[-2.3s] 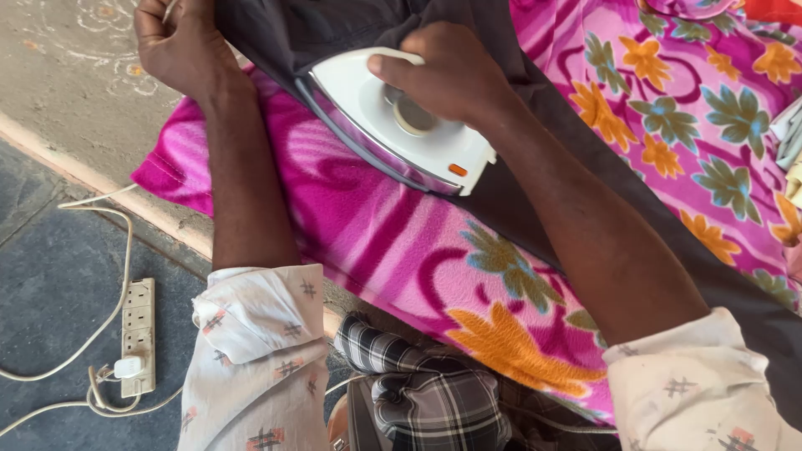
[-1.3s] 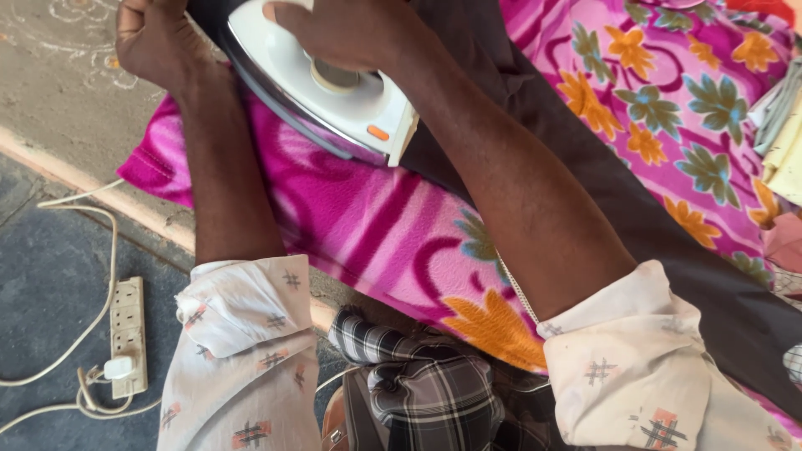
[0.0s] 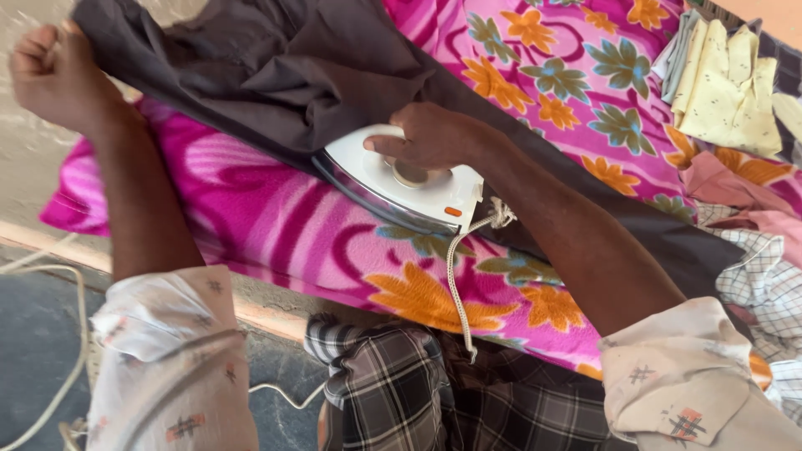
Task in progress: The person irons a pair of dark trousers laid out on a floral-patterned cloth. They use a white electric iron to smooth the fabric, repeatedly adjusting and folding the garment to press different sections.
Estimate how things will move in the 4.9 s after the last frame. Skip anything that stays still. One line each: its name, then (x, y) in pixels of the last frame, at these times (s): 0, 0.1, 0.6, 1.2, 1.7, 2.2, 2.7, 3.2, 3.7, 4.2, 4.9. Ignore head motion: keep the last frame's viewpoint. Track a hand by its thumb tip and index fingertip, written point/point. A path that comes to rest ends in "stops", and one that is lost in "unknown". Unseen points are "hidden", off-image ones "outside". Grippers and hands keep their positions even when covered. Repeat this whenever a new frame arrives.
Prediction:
white electric iron: (403, 179) (408, 180) (409, 156) (447, 182) (496, 218) (474, 168) (460, 136) (454, 143) (513, 172) (549, 211) (576, 246)
dark trousers: (401, 106) (416, 99) (417, 83) (415, 103) (391, 111) (386, 103) (372, 132) stops
left hand: (63, 24)/(57, 34) (45, 37)/(32, 73) (322, 155)/(318, 148) (312, 170)/(322, 149) (325, 166)/(340, 155) (353, 175)/(366, 165) (355, 173)/(367, 165) (350, 181)/(368, 161) (346, 179)/(364, 162) stops
right hand: (370, 147)/(398, 155) (373, 147)/(405, 146) (397, 120)/(390, 100) (432, 145)/(419, 131) (490, 190)/(476, 168) (460, 133)/(449, 109) (454, 99)/(452, 82) (447, 111)/(441, 93) (513, 139)/(504, 127) (553, 182)/(540, 169) (575, 230)/(554, 204)

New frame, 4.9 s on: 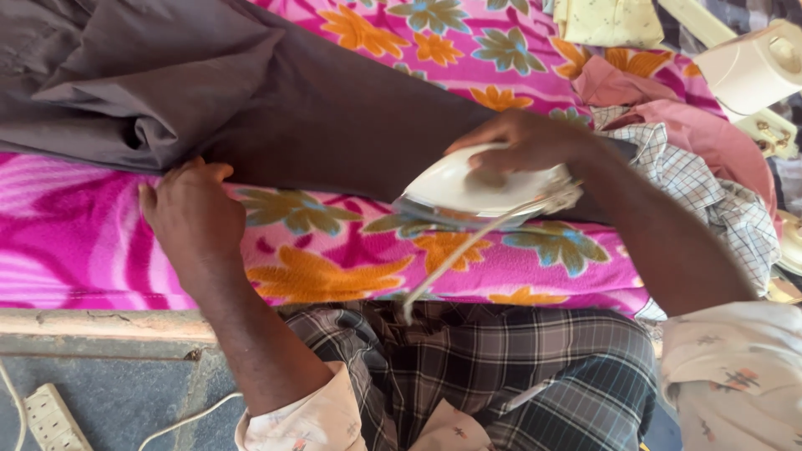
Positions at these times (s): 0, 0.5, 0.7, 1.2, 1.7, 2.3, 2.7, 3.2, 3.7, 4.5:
white electric iron: (479, 185) (518, 142) (511, 117) (497, 160) (509, 173) (532, 197) (535, 194) (568, 195) (551, 199) (607, 185)
left hand: (212, 192)/(228, 165) (401, 206)/(413, 181) (407, 212)/(424, 198) (439, 213)/(434, 209) (438, 216)/(420, 197) (431, 218)/(411, 190) (450, 215)/(449, 190) (452, 212)/(446, 205) (455, 217)/(456, 205) (450, 214)/(452, 204)
right hand: (471, 170)/(448, 148) (525, 132)/(539, 101) (525, 104)/(536, 82) (508, 151)/(503, 132) (517, 159)/(508, 140) (539, 185)/(522, 166) (550, 183)/(538, 162) (575, 184)/(567, 167) (561, 183)/(552, 162) (614, 180)/(623, 165)

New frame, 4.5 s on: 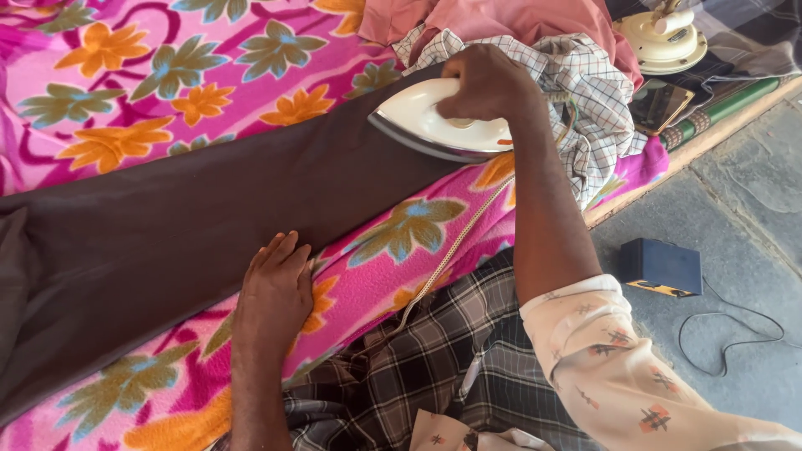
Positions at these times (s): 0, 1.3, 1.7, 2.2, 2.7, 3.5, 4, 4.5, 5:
white electric iron: (445, 119) (440, 99) (466, 93) (457, 97) (454, 114) (287, 188) (283, 158) (306, 150) (331, 145)
left hand: (304, 263)/(305, 248) (305, 265)/(300, 248) (303, 266)/(297, 249) (302, 266)/(297, 249) (297, 259)/(286, 240) (281, 265)/(232, 236) (283, 268)/(238, 242) stops
right hand: (445, 112)/(448, 87) (427, 78)/(437, 57) (456, 58)/(483, 38) (446, 71)/(468, 50) (445, 84)/(464, 67) (268, 172)/(251, 142) (270, 136)/(248, 112) (291, 128)/(268, 103) (318, 122)/(299, 96)

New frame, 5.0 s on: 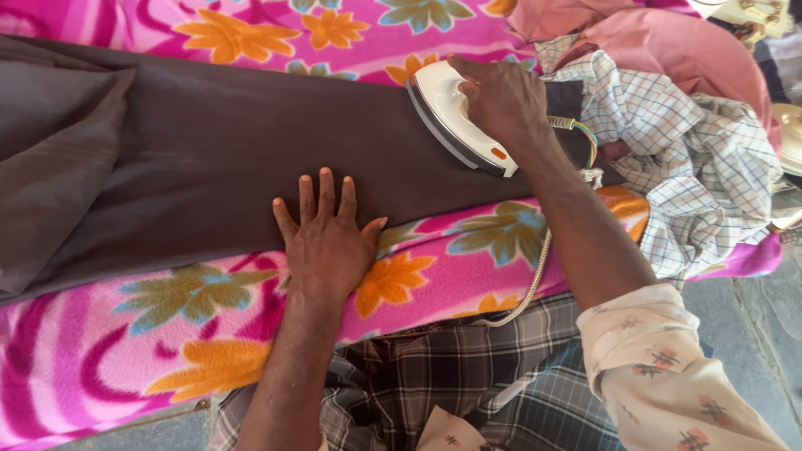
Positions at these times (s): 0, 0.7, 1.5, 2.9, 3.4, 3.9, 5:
white electric iron: (461, 116) (526, 108) (570, 117) (196, 127) (159, 105) (149, 134) (144, 89)
dark trousers: (200, 163) (200, 163) (200, 163) (197, 203) (208, 211) (211, 226) (217, 185)
left hand: (382, 220)/(344, 179) (380, 220)/(345, 180) (381, 227)/(344, 184) outside outside outside outside
right hand: (459, 90)/(452, 57) (532, 77)/(531, 46) (578, 86)/(592, 47) (172, 110)/(164, 76) (122, 81)/(117, 49) (110, 112)/(97, 78) (133, 36)/(145, 53)

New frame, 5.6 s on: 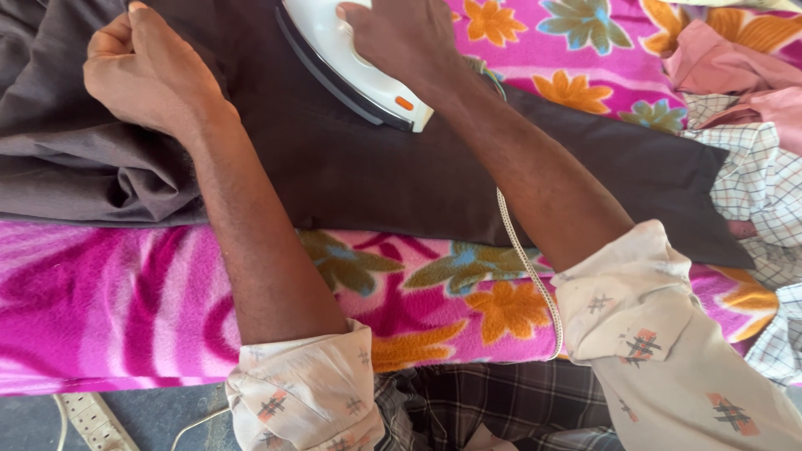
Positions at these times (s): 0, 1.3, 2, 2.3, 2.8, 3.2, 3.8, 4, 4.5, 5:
white electric iron: (353, 60) (536, 141) (320, 88) (327, 89) (342, 104) (338, 96) (334, 96) (327, 92) (301, 76) (223, 19)
dark trousers: (307, 150) (325, 128) (330, 172) (332, 166) (336, 184) (324, 184) (315, 177) (307, 177) (312, 160) (289, 140)
left hand: (133, 9)/(155, 34) (132, 54)/(101, 14) (150, 46)/(154, 36) (182, 33)/(162, 17) outside outside outside outside (22, 17)/outside (12, 13)/outside
right hand: (350, 11)/(368, 10) (535, 108)/(549, 76) (302, 55)/(306, 11) (296, 65)/(304, 36) (304, 76)/(313, 53) (303, 70)/(324, 52) (312, 65)/(326, 39) (307, 62)/(322, 34) (280, 38)/outside outside

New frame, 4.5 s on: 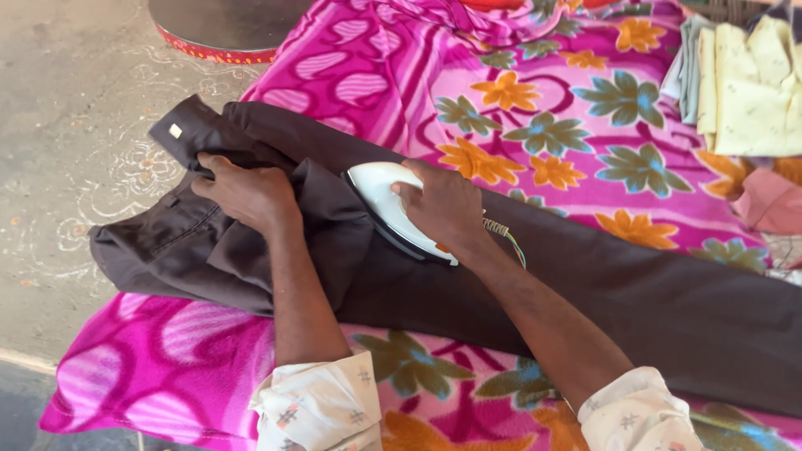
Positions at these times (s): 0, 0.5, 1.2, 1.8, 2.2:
white electric iron: (403, 210) (357, 174) (321, 140) (273, 110) (312, 135)
dark trousers: (401, 269) (386, 252) (373, 243) (362, 245) (379, 245)
left hand: (249, 175)/(197, 161) (242, 172)/(184, 166) (239, 170)/(182, 174) (245, 166)/(188, 179) (244, 170)/(190, 181)
right hand: (394, 187)/(406, 163) (343, 147)/(356, 125) (307, 112)/(315, 93) (260, 86)/(281, 84) (295, 112)/(295, 90)

